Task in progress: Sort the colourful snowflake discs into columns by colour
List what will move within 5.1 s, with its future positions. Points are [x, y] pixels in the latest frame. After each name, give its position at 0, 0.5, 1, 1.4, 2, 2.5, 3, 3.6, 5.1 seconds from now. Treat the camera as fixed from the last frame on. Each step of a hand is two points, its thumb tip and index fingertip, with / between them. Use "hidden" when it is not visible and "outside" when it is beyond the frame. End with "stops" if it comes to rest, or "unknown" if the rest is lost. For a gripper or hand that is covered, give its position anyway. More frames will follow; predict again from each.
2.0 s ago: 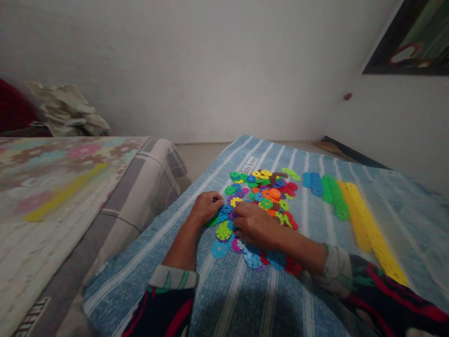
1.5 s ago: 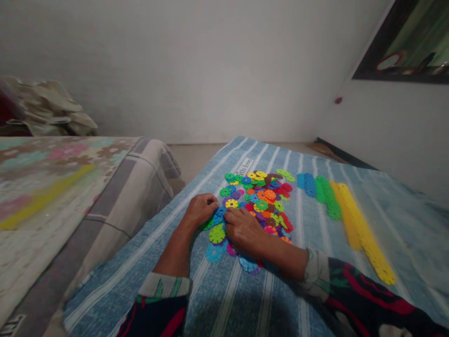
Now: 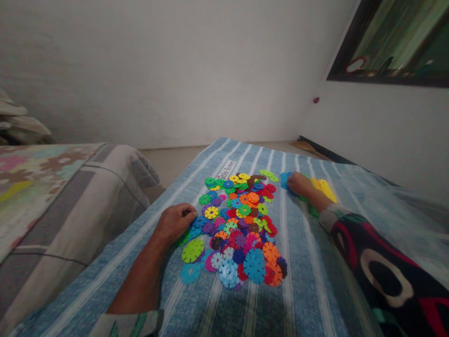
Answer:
small blue snowflake disc: [287, 184] [291, 187] [295, 191] stops
green snowflake disc: hidden hidden hidden hidden [183, 240] [184, 238] [186, 242] [188, 242] [315, 205]
left hand: [197, 215]/[196, 218] [196, 216]/[197, 220] [198, 217]/[199, 220] [198, 217]/[199, 219] [186, 232]/[182, 230] [182, 234]/[179, 228] [184, 241]/[181, 232] [192, 244]/[183, 235] [230, 214]/[228, 215]
right hand: [291, 182]/[291, 185] [263, 190]/[265, 194] [220, 231]/[224, 230] [245, 234]/[241, 233] [265, 242]/[266, 228] [249, 240]/[256, 218] [261, 238]/[259, 230] [261, 241]/[259, 231] [321, 204]/[316, 204]

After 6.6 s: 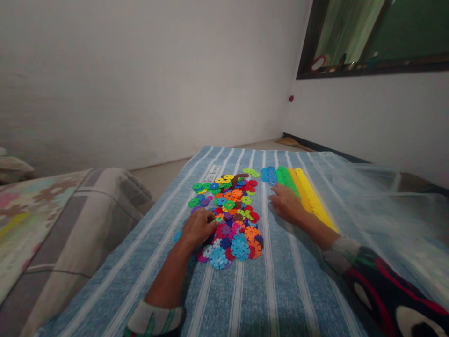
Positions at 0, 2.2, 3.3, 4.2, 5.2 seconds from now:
left hand: [216, 223]/[214, 227] [214, 211]/[214, 215] [208, 211]/[208, 215] [205, 223]/[205, 224] [207, 219]/[205, 221]
right hand: [273, 202]/[271, 203] [296, 199]/[294, 196] [294, 199]/[293, 196] [228, 208]/[235, 204] [298, 189]/[295, 190]

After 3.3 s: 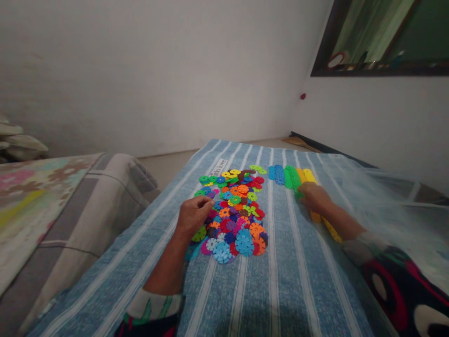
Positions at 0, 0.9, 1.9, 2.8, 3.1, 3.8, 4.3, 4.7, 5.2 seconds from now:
green snowflake disc: hidden hidden [308, 188] [305, 195] [302, 197] [303, 197] [303, 197] hidden hidden
green snowflake disc: hidden hidden hidden hidden hidden [229, 207] [239, 209] [289, 191] [303, 196]
left hand: [214, 203]/[214, 207] [209, 215]/[209, 216] [211, 211]/[209, 213] [214, 208]/[212, 213] [210, 204]/[209, 211] [223, 203]/[222, 210] [234, 208]/[231, 213] stops
right hand: [300, 199]/[300, 196] [233, 202]/[240, 199] [305, 189]/[302, 190] [307, 194]/[303, 193] [300, 194]/[298, 194] [240, 210]/[238, 204] [239, 212]/[238, 211] [289, 192]/[286, 193] [303, 195]/[302, 198]

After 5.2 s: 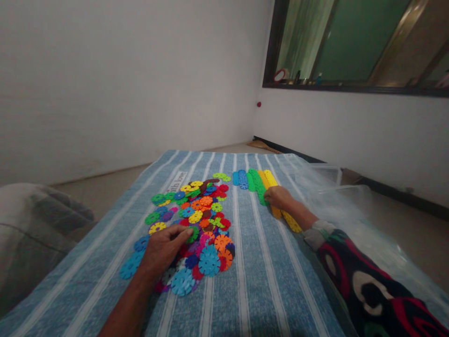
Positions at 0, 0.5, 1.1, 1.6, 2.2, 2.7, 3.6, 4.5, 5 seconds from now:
green snowflake disc: [193, 234] [197, 235] [202, 235] [245, 202] [265, 201] [268, 203] [266, 207] stops
right hand: [267, 198]/[267, 201] [268, 196]/[266, 197] [202, 238]/[202, 238] [249, 202]/[248, 205] [268, 198]/[267, 199] [268, 199]/[269, 198] [233, 241]/[238, 247] stops

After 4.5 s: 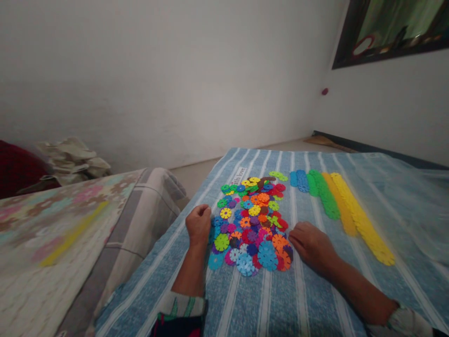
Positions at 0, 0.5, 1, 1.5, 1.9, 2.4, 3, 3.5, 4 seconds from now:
green snowflake disc: hidden hidden hidden hidden hidden [244, 201] [250, 201] [286, 224] [325, 207]
right hand: [291, 236]/[295, 245] [291, 237]/[294, 245] [290, 236]/[293, 245] [290, 235]/[293, 243] [289, 235]/[292, 244] [289, 235]/[292, 243] [289, 231]/[290, 238] [288, 227]/[282, 227] [326, 204]/[325, 211]

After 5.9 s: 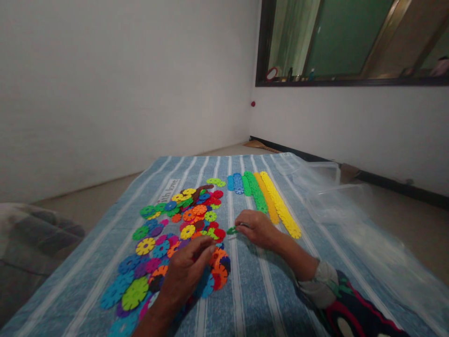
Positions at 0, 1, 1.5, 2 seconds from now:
green snowflake disc: [232, 230] [264, 211] [260, 208] [260, 208]
left hand: [215, 248]/[218, 247] [210, 246]/[212, 247] [151, 235]/[154, 231] [138, 245]/[141, 234]
right hand: [237, 229]/[236, 232] [266, 207]/[264, 208] [257, 214]/[258, 217] [250, 224]/[252, 230]

